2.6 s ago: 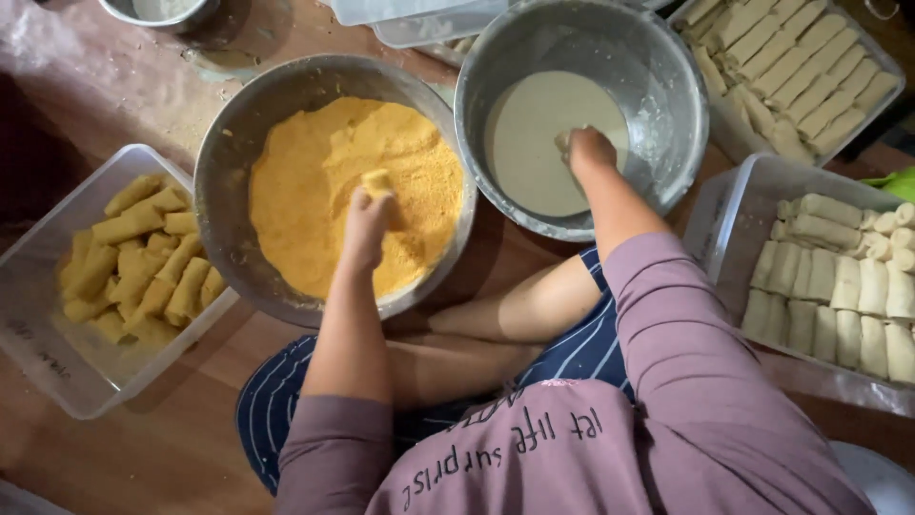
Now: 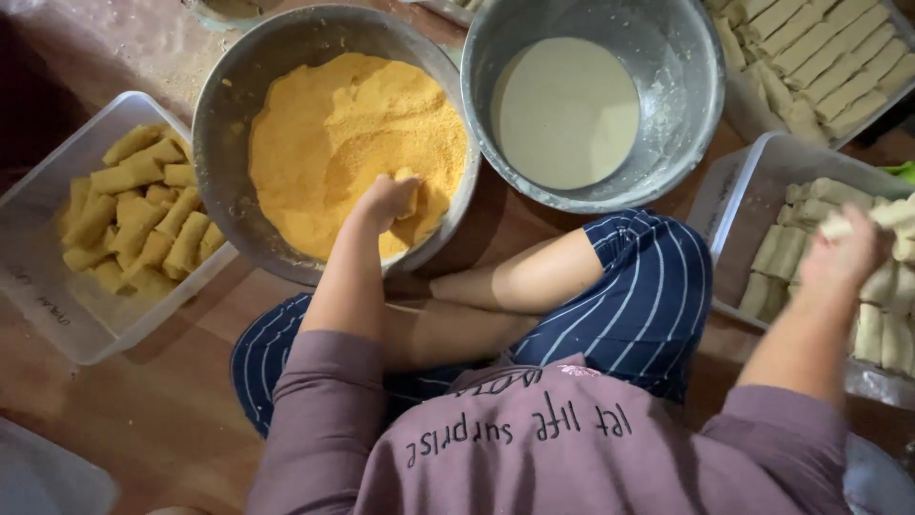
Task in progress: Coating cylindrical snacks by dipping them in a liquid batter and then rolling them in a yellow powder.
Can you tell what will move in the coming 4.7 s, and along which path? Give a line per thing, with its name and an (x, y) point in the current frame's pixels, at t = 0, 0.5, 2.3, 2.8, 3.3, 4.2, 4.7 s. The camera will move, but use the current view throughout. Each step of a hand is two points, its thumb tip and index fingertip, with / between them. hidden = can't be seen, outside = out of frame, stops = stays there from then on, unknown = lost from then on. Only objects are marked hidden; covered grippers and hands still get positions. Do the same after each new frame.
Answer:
cylindrical snack roll: (406, 190) (151, 143) hidden hidden hidden hidden hidden
cylindrical snack roll: (836, 226) (601, 93) (387, 161) (401, 203) (350, 127) hidden hidden
cylindrical snack roll: hidden hidden hidden hidden (811, 60) (571, 67) (577, 61)
left hand: (415, 185)/(404, 189) (147, 147)/(136, 143) (400, 178)/(375, 163) (405, 174)/(391, 165) (349, 150)/(346, 134) (418, 176)/(402, 132) (404, 203)/(370, 187)
right hand: (867, 215)/(878, 216) (606, 101)/(609, 97) outside unknown

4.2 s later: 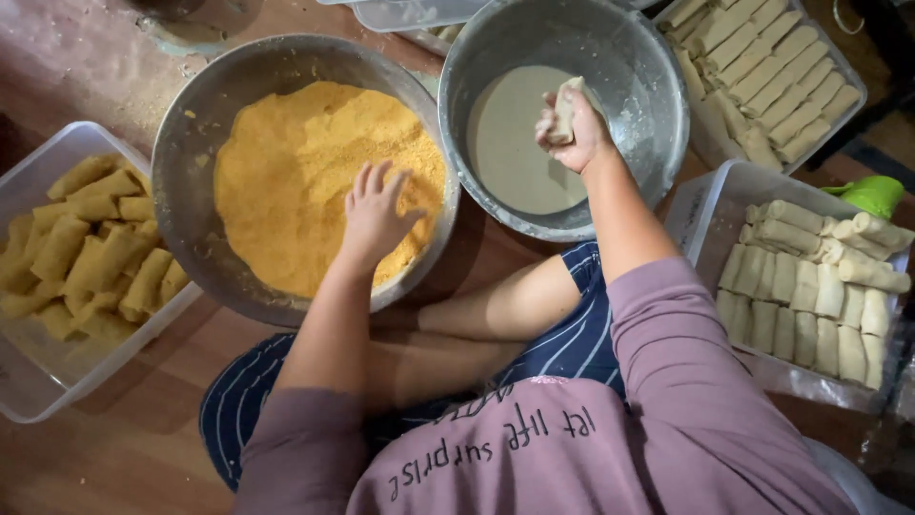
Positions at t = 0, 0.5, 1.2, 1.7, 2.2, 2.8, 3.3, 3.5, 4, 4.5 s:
clear plastic tub of pale rolls: (808, 283) (808, 283) (808, 283) (808, 283) (808, 283) (767, 261) (788, 311) (786, 326) (856, 321) (807, 306)
cylindrical snack roll: (563, 112) (568, 106) (405, 211) (407, 189) (355, 187) hidden hidden hidden hidden hidden
left hand: (417, 213)/(401, 170) (398, 237)/(363, 220) (420, 229)/(396, 211) (388, 174)/(382, 166) (366, 206)/(365, 194) (123, 235)/(114, 240) (183, 233)/(172, 228) (199, 241)/(177, 236) (171, 242)/(146, 232) (161, 219)/(160, 214)
right hand: (559, 96)/(550, 99) (554, 119)/(576, 105) (518, 143)/(514, 135) (587, 149)/(586, 145) (717, 246)/(736, 241) (755, 328)/(762, 333) (690, 341)/(693, 349) (682, 319)/(681, 326) (813, 244)/(785, 265) (818, 384)/(812, 386)

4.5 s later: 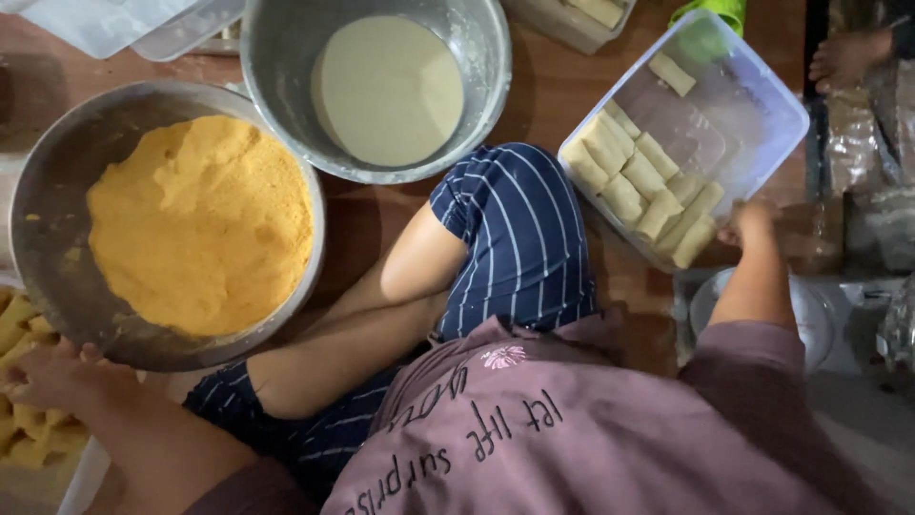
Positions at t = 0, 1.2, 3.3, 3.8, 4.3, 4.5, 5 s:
clear plastic tub of pale rolls: (683, 143) (452, 106) stops
metal bowl of yellow crumbs: (167, 226) (167, 226) (167, 226) (52, 232) (22, 275) (21, 286) (76, 292)
cylindrical snack roll: (672, 74) (648, 64) (321, 93) (291, 133) (302, 67) (274, 42) (206, 3)
left hand: (23, 365)/(22, 360) (6, 395)/outside (51, 466)/(16, 441) (205, 282)/(185, 268) (182, 319)/(158, 305) (189, 330)/(169, 321) (169, 287)/(127, 280)
right hand: (739, 206)/(737, 210) (635, 92)/(650, 85) (310, 79)/(322, 73) (283, 138)/(286, 111) (303, 72)/(307, 59) (244, 18)/(257, 25) (167, 2)/outside

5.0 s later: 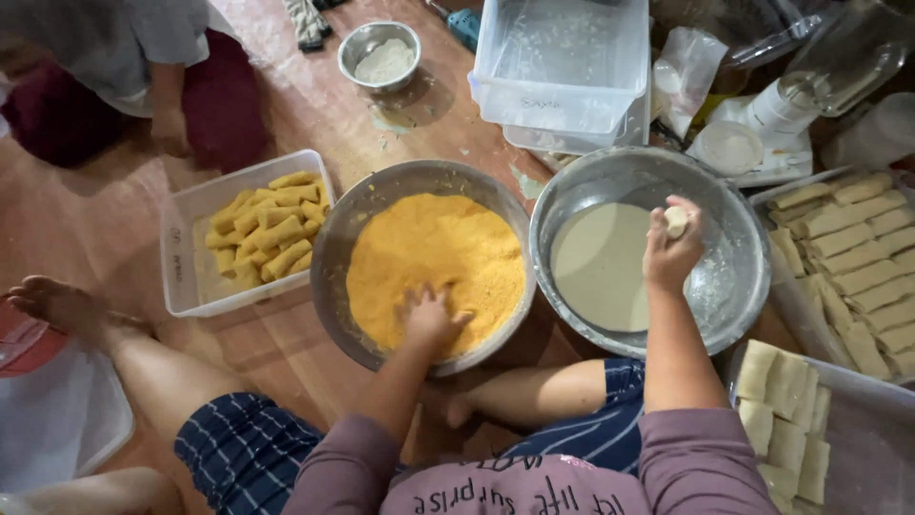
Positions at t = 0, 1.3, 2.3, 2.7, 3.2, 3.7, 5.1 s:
cylindrical snack roll: (675, 220) (474, 305) (449, 298) (420, 267) (416, 274) stops
cylindrical snack roll: hidden hidden (707, 263) (624, 265) (628, 259) (657, 238) (468, 311)
left hand: (472, 318)/(452, 288) (480, 312)/(458, 296) (472, 309)/(455, 299) (451, 274)/(436, 265) (470, 308)/(447, 297) (461, 304)/(439, 296) (455, 280)/(433, 288)
right hand: (660, 209)/(676, 204) (789, 511)/(802, 503) (715, 270)/(724, 264) (629, 268)/(637, 264) (643, 234)/(630, 246) (639, 247)/(674, 226) (843, 473)/(879, 490)

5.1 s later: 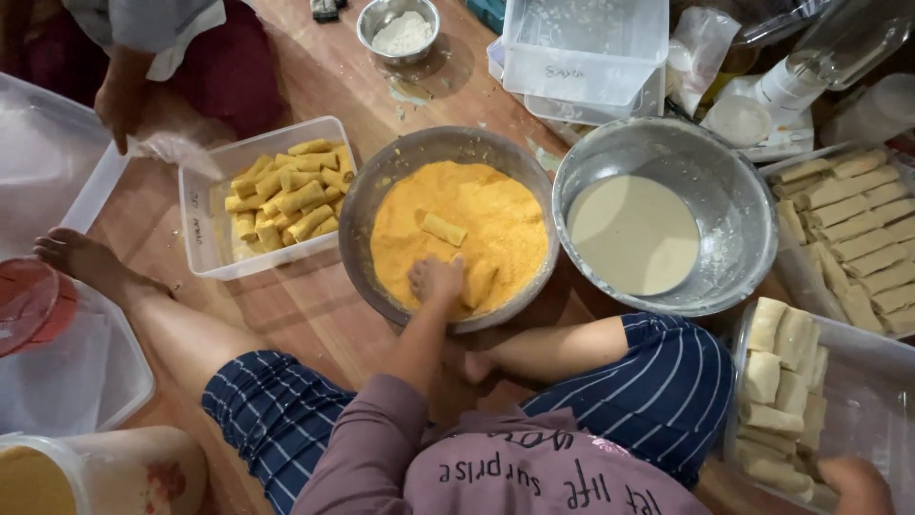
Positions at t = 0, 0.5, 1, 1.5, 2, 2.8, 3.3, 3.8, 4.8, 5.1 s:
cylindrical snack roll: (479, 282) (480, 285) (463, 261) (446, 237) (462, 210) stops
cylindrical snack roll: hidden (818, 440) (703, 255) (631, 247) (676, 203) (483, 268) (492, 277) (490, 292) (481, 187) (481, 187)
cylindrical snack roll: hidden hidden hidden hidden hidden hidden hidden (838, 453) (657, 236) (668, 221)
left hand: (462, 256)/(439, 264) (486, 293)/(472, 277) (489, 295)/(471, 275) (461, 242)/(433, 229) (485, 288)/(457, 276) (489, 279)/(481, 266) (493, 296)/(477, 276) (472, 262)/(453, 263) (504, 300)/(499, 274) (486, 293)/(458, 285)
right hand: (836, 441)/(870, 457) (814, 455)/(828, 459) (706, 252)/(715, 248) (626, 234)/(635, 234) (669, 195)/(665, 198) (695, 250)/(696, 237) (794, 500)/(797, 478) (896, 448)/(914, 448) (650, 218)/(649, 225) (647, 209)/(649, 226)

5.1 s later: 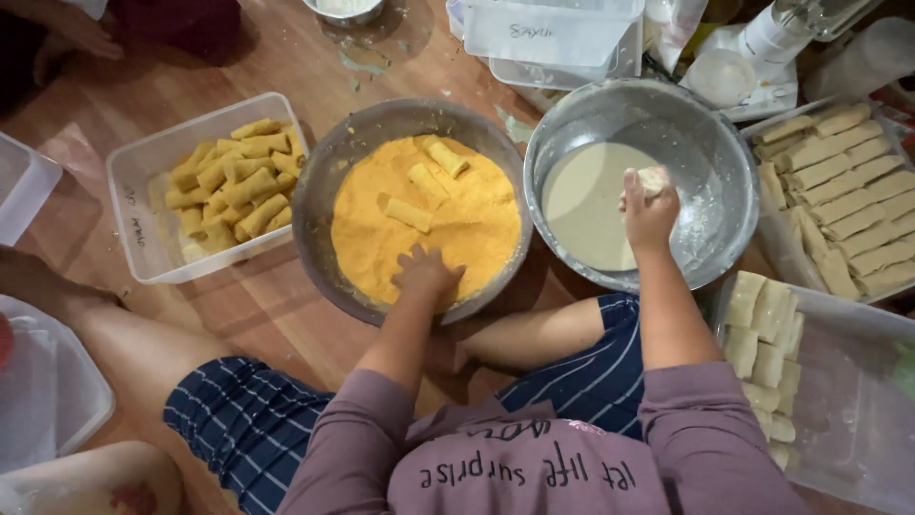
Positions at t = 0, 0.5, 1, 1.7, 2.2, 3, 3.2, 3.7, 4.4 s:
cylindrical snack roll: (650, 182) (577, 200) (457, 251) (465, 260) (471, 236) (460, 181) stops
cylindrical snack roll: hidden hidden hidden hidden hidden (627, 198) (621, 210) (616, 191) (534, 204)
left hand: (466, 266)/(436, 259) (451, 251)/(431, 249) (460, 258)/(449, 252) (475, 269)/(453, 269) (481, 235)/(475, 230) (444, 250)/(413, 227) (443, 250)/(410, 229) (501, 266)/(496, 240) (468, 275)/(442, 261)
right hand: (630, 171)/(632, 189) (572, 225)/(587, 184) (711, 247)/(712, 237) (777, 424)/(780, 440) (781, 414)/(778, 425) (625, 197)/(635, 192) (624, 211)/(631, 208) (621, 184)/(608, 186) (528, 230)/(523, 198)

